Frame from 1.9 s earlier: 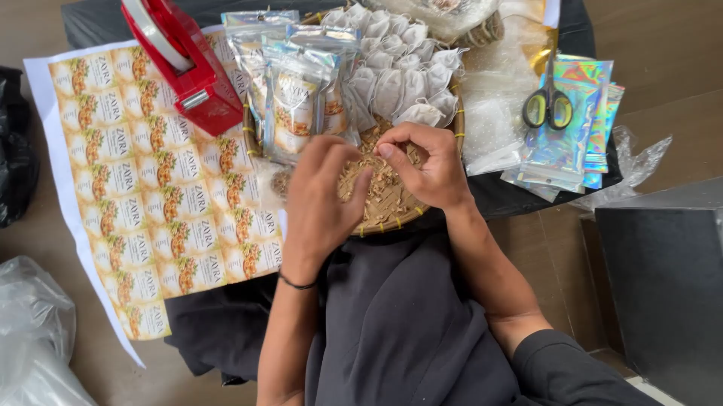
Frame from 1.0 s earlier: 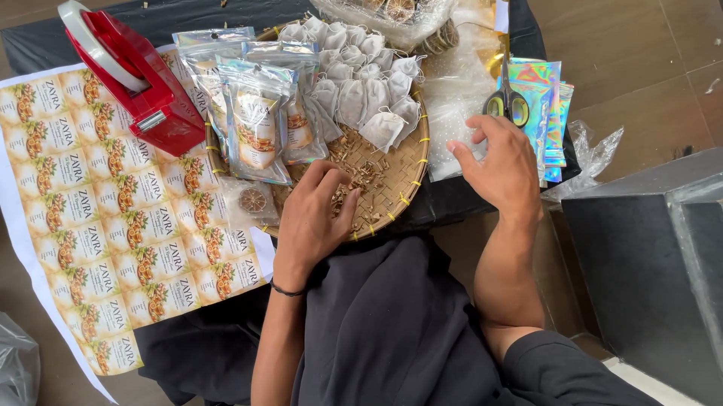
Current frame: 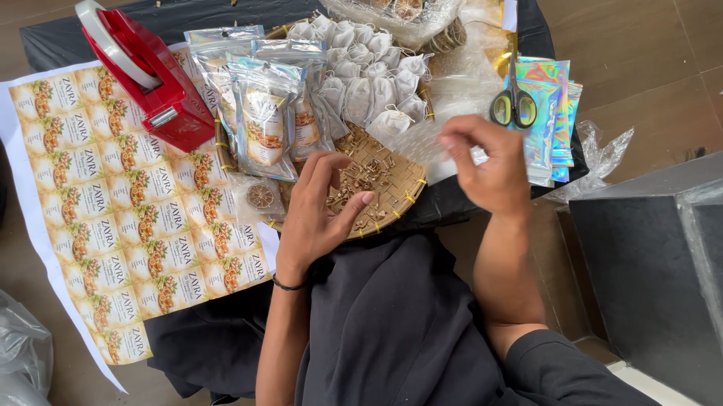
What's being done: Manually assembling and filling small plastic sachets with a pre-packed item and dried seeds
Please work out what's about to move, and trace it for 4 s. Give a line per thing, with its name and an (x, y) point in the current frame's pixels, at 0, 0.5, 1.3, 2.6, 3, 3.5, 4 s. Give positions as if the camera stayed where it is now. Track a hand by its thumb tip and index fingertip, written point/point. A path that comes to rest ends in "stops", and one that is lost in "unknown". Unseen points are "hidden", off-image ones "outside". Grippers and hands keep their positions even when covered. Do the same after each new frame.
small clear dotted plastic sachet: (427, 144) (338, 167) (348, 191) (339, 187) (340, 187) (339, 186) (340, 178)
left hand: (372, 190)/(351, 167) (325, 169)/(329, 179) (337, 171)/(341, 174) (328, 167)/(337, 151) stops
right hand: (441, 135)/(439, 138) (354, 163)/(353, 122) (360, 163)/(348, 161) (344, 177)/(333, 159) (344, 178)/(340, 166) (352, 180)/(346, 187) (351, 183)/(333, 175)

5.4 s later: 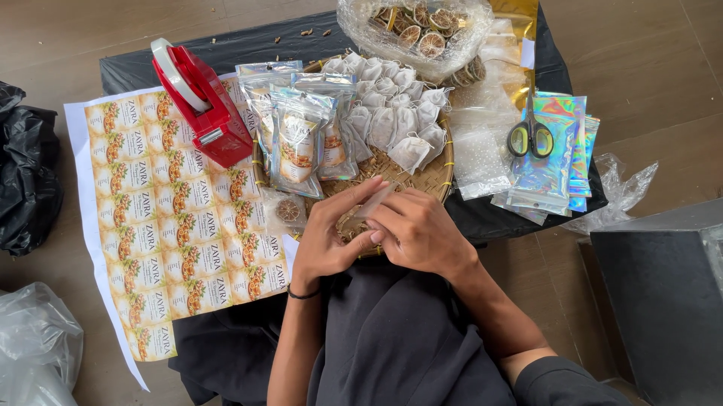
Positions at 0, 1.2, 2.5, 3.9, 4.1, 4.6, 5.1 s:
small clear dotted plastic sachet: (367, 209) (359, 206) (350, 203) stops
white filled tea bag: (409, 152) (409, 152) (394, 182) (375, 188) (376, 190) (374, 196) (364, 199)
left hand: (386, 234)/(382, 177) (374, 212)/(379, 198) (372, 206)/(375, 193) (373, 211)/(374, 199) (377, 207)/(377, 197) (369, 209)/(370, 183) (375, 213)/(384, 190)
right hand: (375, 217)/(375, 224) (381, 203)/(370, 197) (408, 185)/(417, 181) (392, 187)/(405, 189) (388, 190)/(405, 194) (382, 195)/(399, 194) (375, 193)/(378, 182)

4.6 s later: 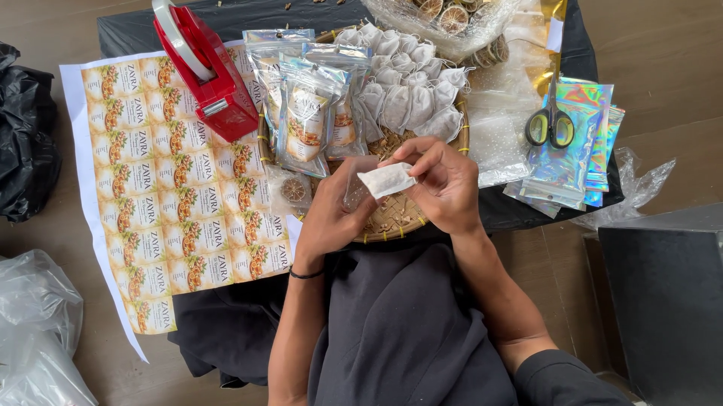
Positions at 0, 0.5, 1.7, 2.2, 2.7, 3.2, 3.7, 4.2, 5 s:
small clear dotted plastic sachet: (357, 192) (362, 189) (363, 189) (363, 189) (369, 186) stops
white filled tea bag: (387, 179) (378, 182) (367, 192) (363, 198) (367, 195) (371, 188) stops
left hand: (381, 193)/(383, 165) (386, 197)/(398, 174) (387, 196)/(393, 173) (385, 197)/(389, 174) (393, 200)/(399, 170) (386, 201)/(392, 180) (384, 198)/(387, 188) stops
right hand: (394, 179)/(413, 179) (388, 177)/(393, 165) (384, 196)/(376, 174) (373, 204)/(359, 192) (379, 191)/(375, 192) (442, 125)/(433, 108) outside outside outside

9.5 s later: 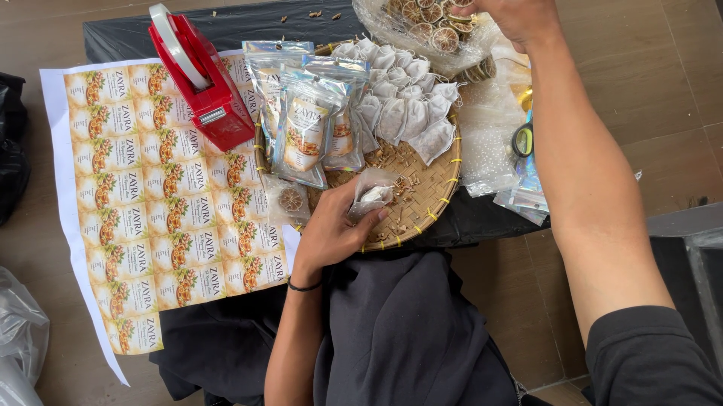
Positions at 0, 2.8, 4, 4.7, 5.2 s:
dried citrus slice: hidden (431, 18) (374, 185) (370, 196) (367, 200)
left hand: (385, 208)/(388, 193) (383, 197)/(384, 184) (396, 215)/(393, 182) (394, 217)/(387, 187) (396, 223)/(389, 191)
right hand: (461, 11)/outside (437, 32)/(417, 11) (383, 179)/(375, 181) (372, 179)/(369, 184) (372, 184)/(368, 191)

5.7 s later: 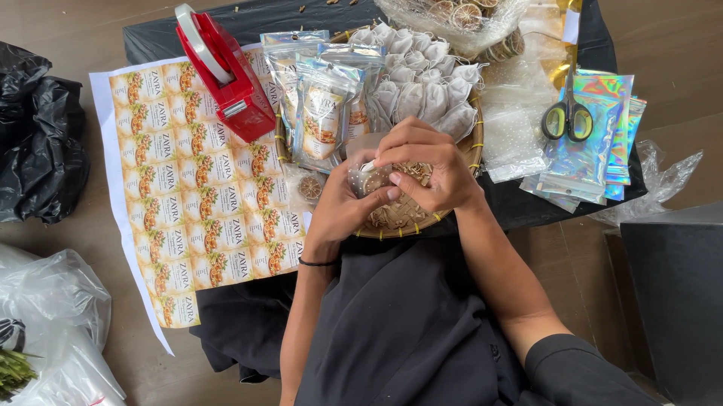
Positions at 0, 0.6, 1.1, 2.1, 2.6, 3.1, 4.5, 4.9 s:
small clear dotted plastic sachet: (372, 171) (374, 176) (374, 171) (385, 179) (388, 183) stops
left hand: (404, 193)/(397, 163) (382, 163)/(396, 169) (387, 164)/(401, 155) (378, 161)/(387, 154) (378, 164)/(389, 156) (376, 167)/(383, 166) (366, 167)/(375, 182) (363, 165)/(373, 183)
right hand: (386, 171)/(375, 170) (390, 163)/(381, 152) (392, 149)/(395, 159) (401, 153)/(395, 159) (402, 156)/(396, 158) (403, 152)/(395, 161) (393, 171)/(403, 176) (389, 177)/(386, 166)

